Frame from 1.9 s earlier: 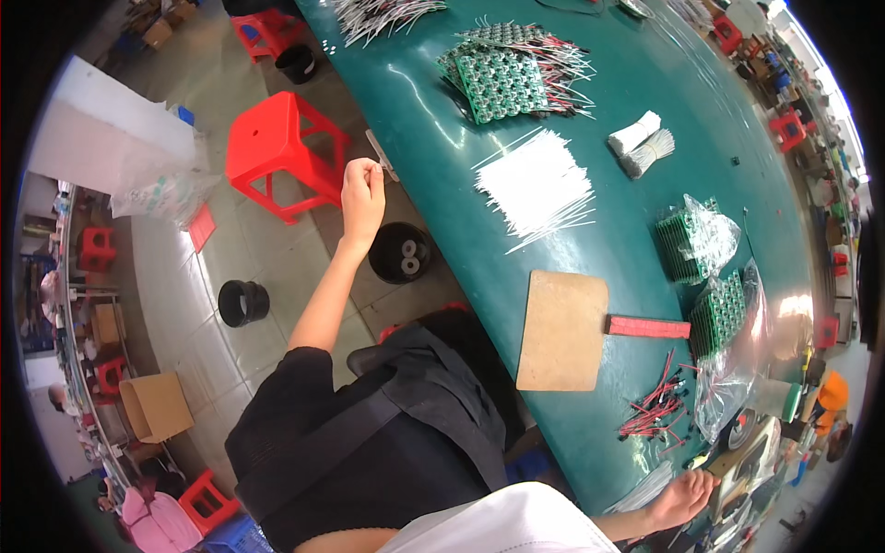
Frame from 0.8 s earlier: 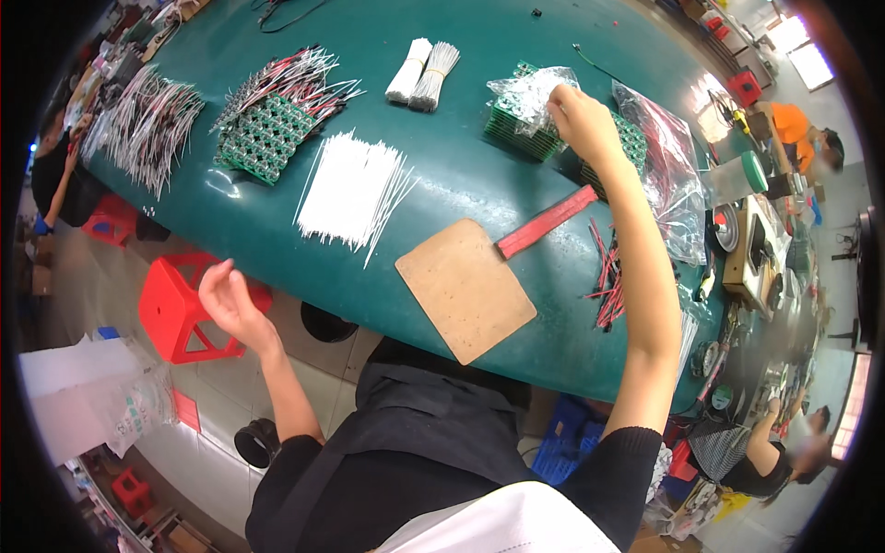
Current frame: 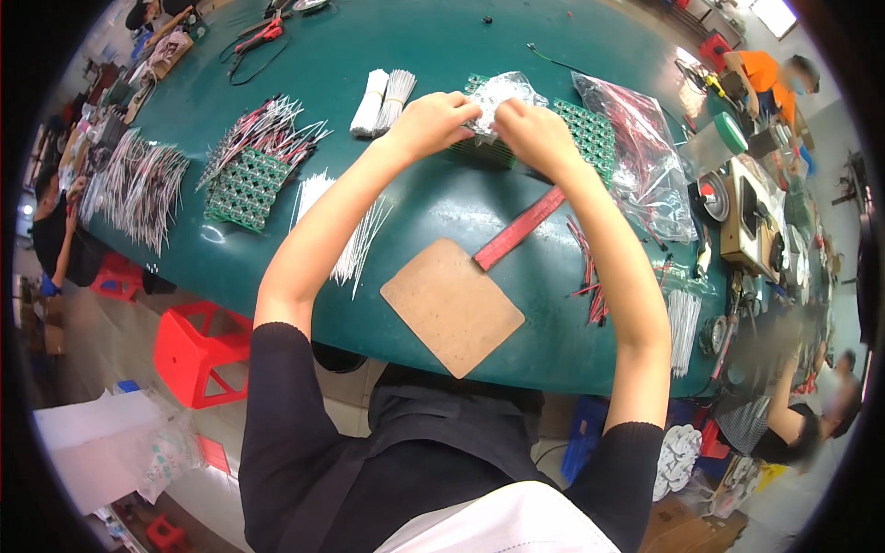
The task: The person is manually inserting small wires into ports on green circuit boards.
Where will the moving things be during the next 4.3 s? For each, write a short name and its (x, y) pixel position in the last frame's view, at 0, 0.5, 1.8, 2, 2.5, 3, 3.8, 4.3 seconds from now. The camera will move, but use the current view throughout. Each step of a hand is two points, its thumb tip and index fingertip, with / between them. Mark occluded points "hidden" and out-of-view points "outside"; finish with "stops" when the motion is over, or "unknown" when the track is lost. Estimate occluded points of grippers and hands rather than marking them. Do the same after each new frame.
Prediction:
clear plastic wrap: (503, 100) (511, 105) (521, 101) (519, 101) (517, 102) (519, 104) (524, 101) (507, 99)
stack of green circuit boards: (489, 135) (487, 136) (504, 133) (499, 132) (496, 126) (498, 125) (509, 126) (500, 125)
left hand: (468, 134)/(478, 113) (492, 133)/(491, 113) (519, 120)/(515, 101) (513, 131)/(509, 108) (504, 134)/(509, 107) (508, 139)/(515, 105) (490, 144)/(523, 141) (483, 147)/(497, 146)
right hand: (497, 127)/(500, 120) (507, 174)/(504, 159) (520, 158)/(523, 141) (515, 156)/(522, 140) (502, 140)/(507, 145) (497, 154)/(511, 151) (497, 169)/(499, 147) (674, 220)/(669, 210)

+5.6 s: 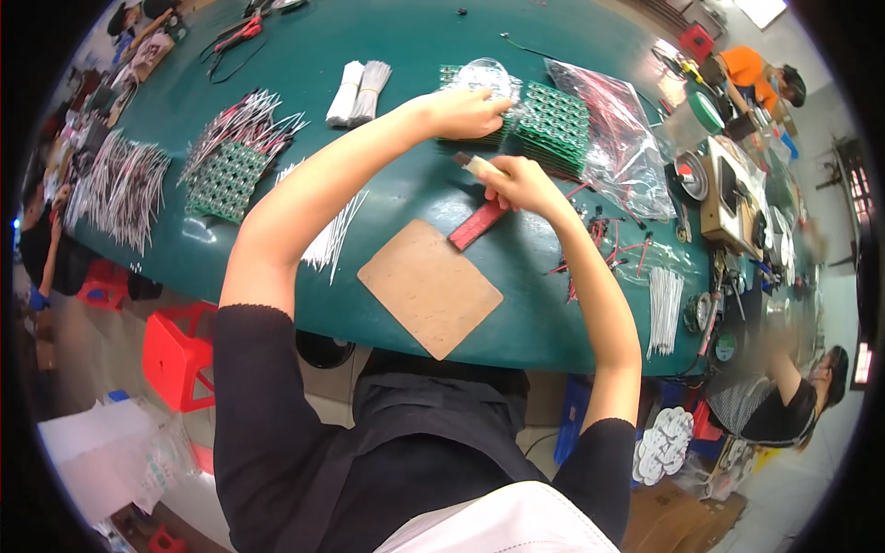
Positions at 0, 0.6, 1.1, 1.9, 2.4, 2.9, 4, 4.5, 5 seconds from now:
cream-handled utility knife: (481, 167) (474, 146) (479, 146) (516, 148) (484, 142) (493, 144) (484, 144) (473, 145) (473, 142)
right hand: (480, 174)/(487, 180) (470, 132)/(467, 146) (477, 136)/(478, 150) (516, 146)/(515, 164) (486, 136)/(484, 152) (498, 137)/(496, 155) (486, 140)/(482, 156) (474, 139)/(470, 151) (480, 139)/(478, 154)

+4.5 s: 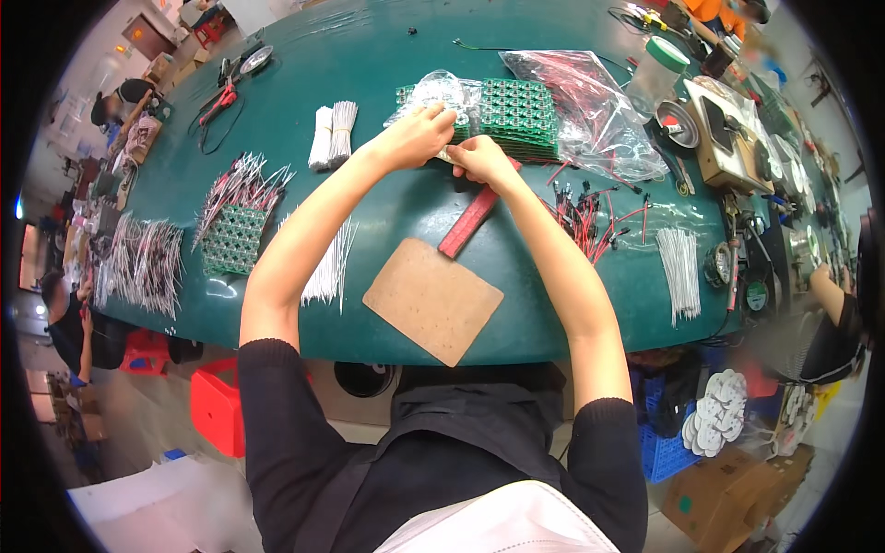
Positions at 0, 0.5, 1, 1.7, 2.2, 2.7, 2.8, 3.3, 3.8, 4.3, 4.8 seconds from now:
cream-handled utility knife: (448, 156) (448, 154) (472, 150) (595, 165) (668, 183) stops
left hand: (433, 142)/(439, 132) (434, 141)/(437, 133) (440, 137)/(444, 129) (457, 146)/(464, 141) (457, 142)/(468, 135) (464, 137)/(459, 136) (464, 136)/(459, 135) (460, 137)/(457, 136) (455, 143)/(455, 141) (455, 133)/(454, 132) (441, 142)/(445, 138)
right hand: (447, 150)/(448, 162) (453, 149)/(457, 163) (480, 148)/(480, 161) (573, 148)/(576, 147) (451, 147)/(474, 149) (454, 143)/(472, 148) (454, 143)/(471, 148) (453, 146)/(470, 148) (447, 147)/(467, 154) (449, 147)/(461, 153) (481, 158)/(483, 156)

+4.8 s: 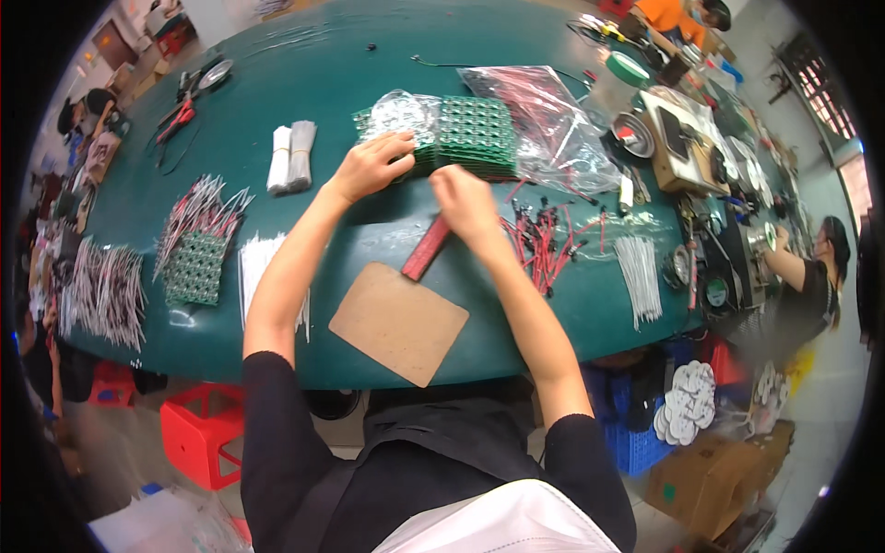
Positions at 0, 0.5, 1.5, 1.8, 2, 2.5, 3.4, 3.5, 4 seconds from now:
clear plastic wrap: (404, 115) (406, 114) (407, 112) (407, 113) (405, 115) (414, 113) (431, 95) stops
stack of green circuit boards: (396, 140) (400, 140) (399, 137) (399, 139) (397, 141) (406, 148) (413, 157) (414, 149) (427, 144)
cream-handled utility knife: (626, 191) (634, 190) (430, 169) (427, 170) (434, 171) (436, 183) (637, 208) stops
left hand: (405, 160)/(410, 156) (408, 162)/(415, 158) (416, 158)/(415, 154) (418, 159)/(416, 153) (418, 161)/(416, 154) (406, 124)/(403, 122) (434, 95)/(428, 80) (416, 115)/(403, 88) (422, 133)/(406, 107)
right hand: (446, 176)/(447, 174) (628, 196)/(645, 202) (429, 180)/(447, 165) (427, 182)/(442, 165) (431, 183)/(446, 169) (447, 193)/(457, 176) (426, 111)/(439, 83) (447, 93)/(455, 82) (434, 104)/(444, 90)

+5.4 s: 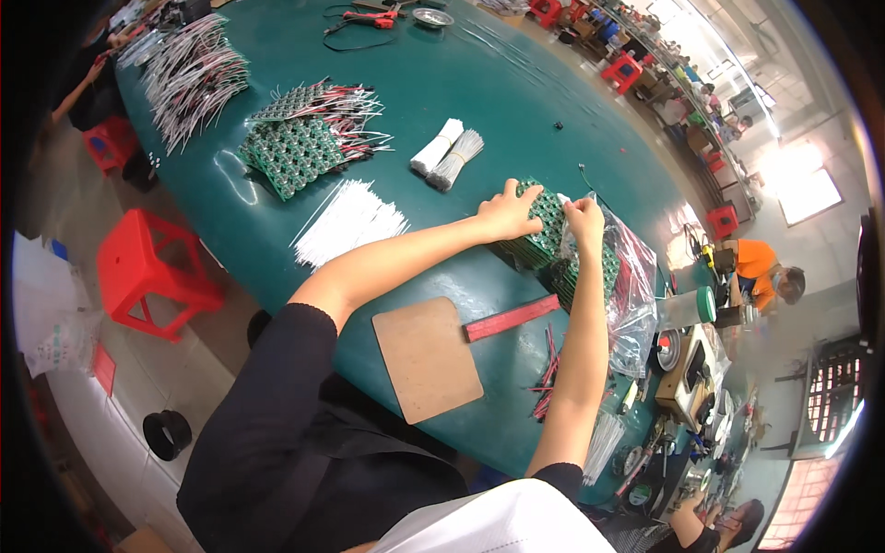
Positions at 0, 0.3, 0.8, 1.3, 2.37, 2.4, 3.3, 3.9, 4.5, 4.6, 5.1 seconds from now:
clear plastic wrap: (567, 221) (570, 228) (558, 240) (569, 245) stops
brown cardboard sheet: (427, 358) (427, 358) (427, 358) (427, 358) (433, 359) (431, 359) (416, 399) (473, 175) (462, 182) stops
green circuit board panel: hidden hidden hidden (536, 209) (535, 272) (542, 283) (517, 372) (441, 375) (431, 377) (433, 377) (446, 378)
red wire with black connector: hidden hidden hidden hidden hidden hidden hidden hidden (512, 407) (514, 405) (462, 373)
left hand: (537, 226)/(538, 187) (538, 225)/(537, 187) (528, 212)/(528, 176) (533, 190)/(532, 162) (409, 424)/(450, 399) (407, 424)/(448, 398) (370, 403)/(408, 417) (444, 220)/(492, 200) (412, 410)/(439, 404) (415, 410)/(441, 404) (432, 380)/(437, 372)
right hand: (566, 202)/(573, 211) (574, 203)/(580, 211) (575, 215)/(576, 211) (533, 245)/(545, 217) (557, 296)/(550, 281) (564, 302)/(555, 287) (557, 376)/(556, 367) (542, 411)/(551, 417) (509, 421)/(521, 416) (509, 425)/(516, 425) (437, 398)/(442, 397)

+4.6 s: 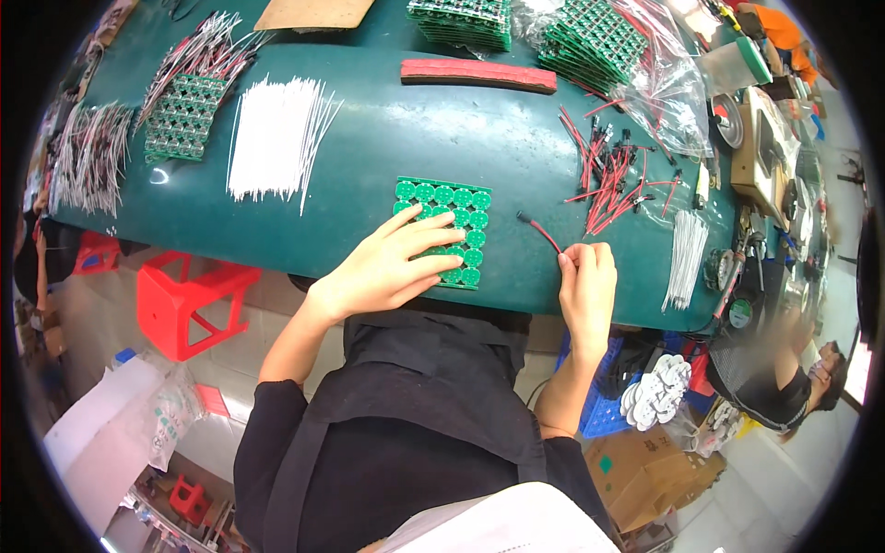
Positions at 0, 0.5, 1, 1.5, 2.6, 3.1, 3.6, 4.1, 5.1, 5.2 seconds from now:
red wire with black connector: (543, 234) (388, 232) (379, 226) (370, 195) (379, 161) stops
red wire with black connector: hidden hidden hidden hidden (520, 169) (399, 223) (399, 187) (400, 187) (409, 164) (409, 164)
red wire with black connector: hidden hidden hidden hidden hidden hidden hidden (576, 143) (501, 151) (501, 151)
red wire with black connector: hidden hidden hidden hidden hidden hidden hidden hidden (531, 165) (544, 179)
left hand: (436, 280)/(461, 260) (425, 240)/(430, 227) (421, 235)/(421, 225) (402, 195)/(400, 186) (419, 204)/(395, 198) (434, 235)/(431, 222) (420, 194)/(414, 186) (421, 194)/(413, 189) (467, 249)/(473, 230) (461, 264)/(479, 240)
right hand: (563, 255)/(571, 253) (447, 258)/(453, 254) (444, 241)/(446, 235) (577, 205)/(573, 192) (522, 221)/(522, 212) (448, 238)/(445, 232) (589, 203)/(580, 182) (582, 183)/(593, 175) (556, 183)/(568, 165) (553, 185)/(565, 180)

